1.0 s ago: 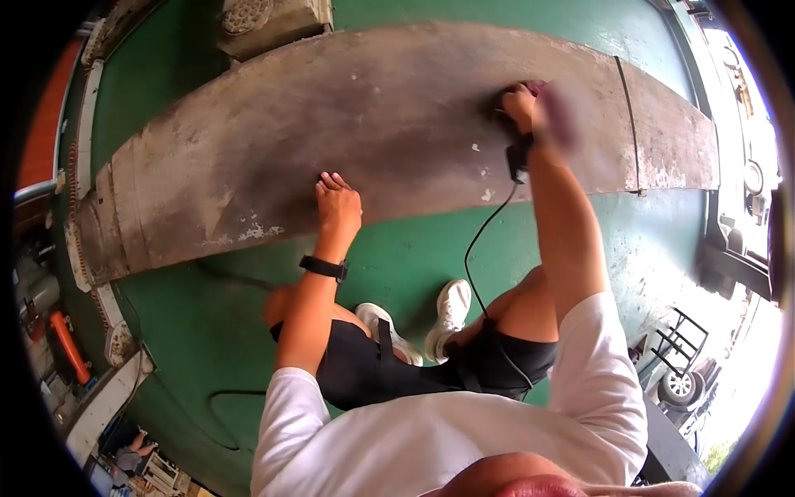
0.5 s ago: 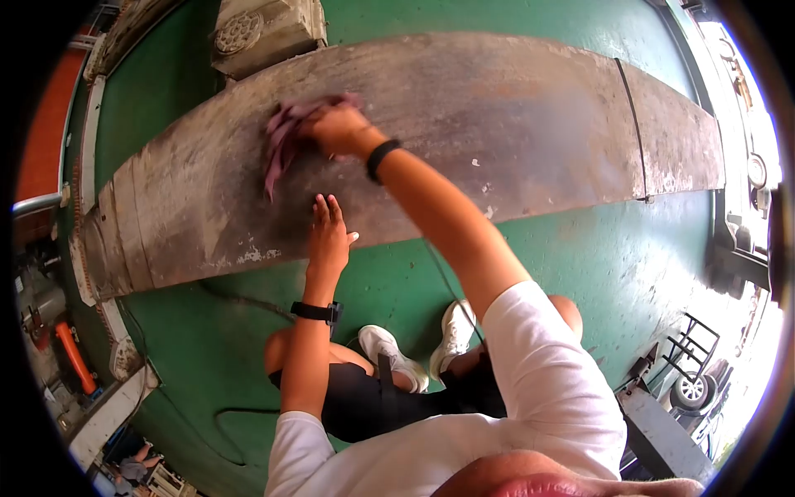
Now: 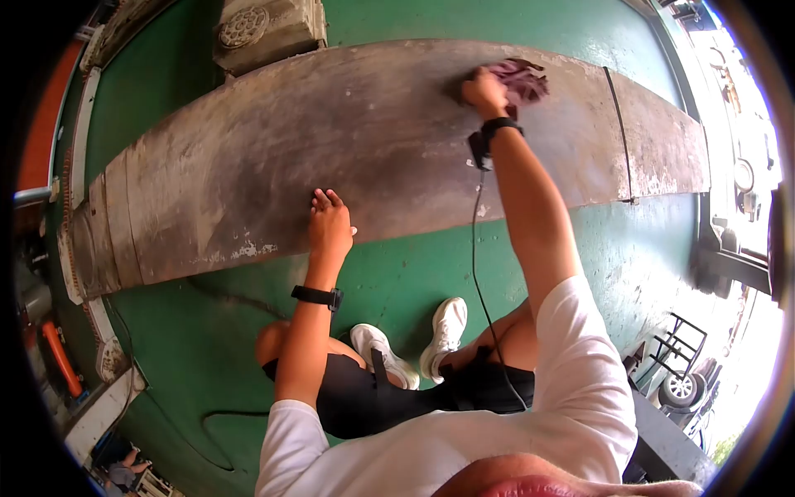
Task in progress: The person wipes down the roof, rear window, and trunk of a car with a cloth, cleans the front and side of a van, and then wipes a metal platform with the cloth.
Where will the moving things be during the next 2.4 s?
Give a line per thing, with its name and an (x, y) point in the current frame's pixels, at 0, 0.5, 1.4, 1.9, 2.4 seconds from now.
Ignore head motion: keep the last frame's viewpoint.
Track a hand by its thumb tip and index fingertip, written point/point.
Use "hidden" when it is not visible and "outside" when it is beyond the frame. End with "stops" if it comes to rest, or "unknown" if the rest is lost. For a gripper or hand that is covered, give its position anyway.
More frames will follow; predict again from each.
maroon cloth: (517, 83) (373, 102) (386, 109) (537, 152) (360, 180)
left hand: (352, 228)/(330, 189) (350, 229)/(329, 190) (351, 227)/(337, 202) (349, 226)/(326, 187) (340, 200)/(329, 177)
right hand: (466, 85)/(474, 75) (397, 128)/(385, 104) (379, 161)/(366, 139) (512, 174)/(530, 157) (337, 241)/(338, 223)

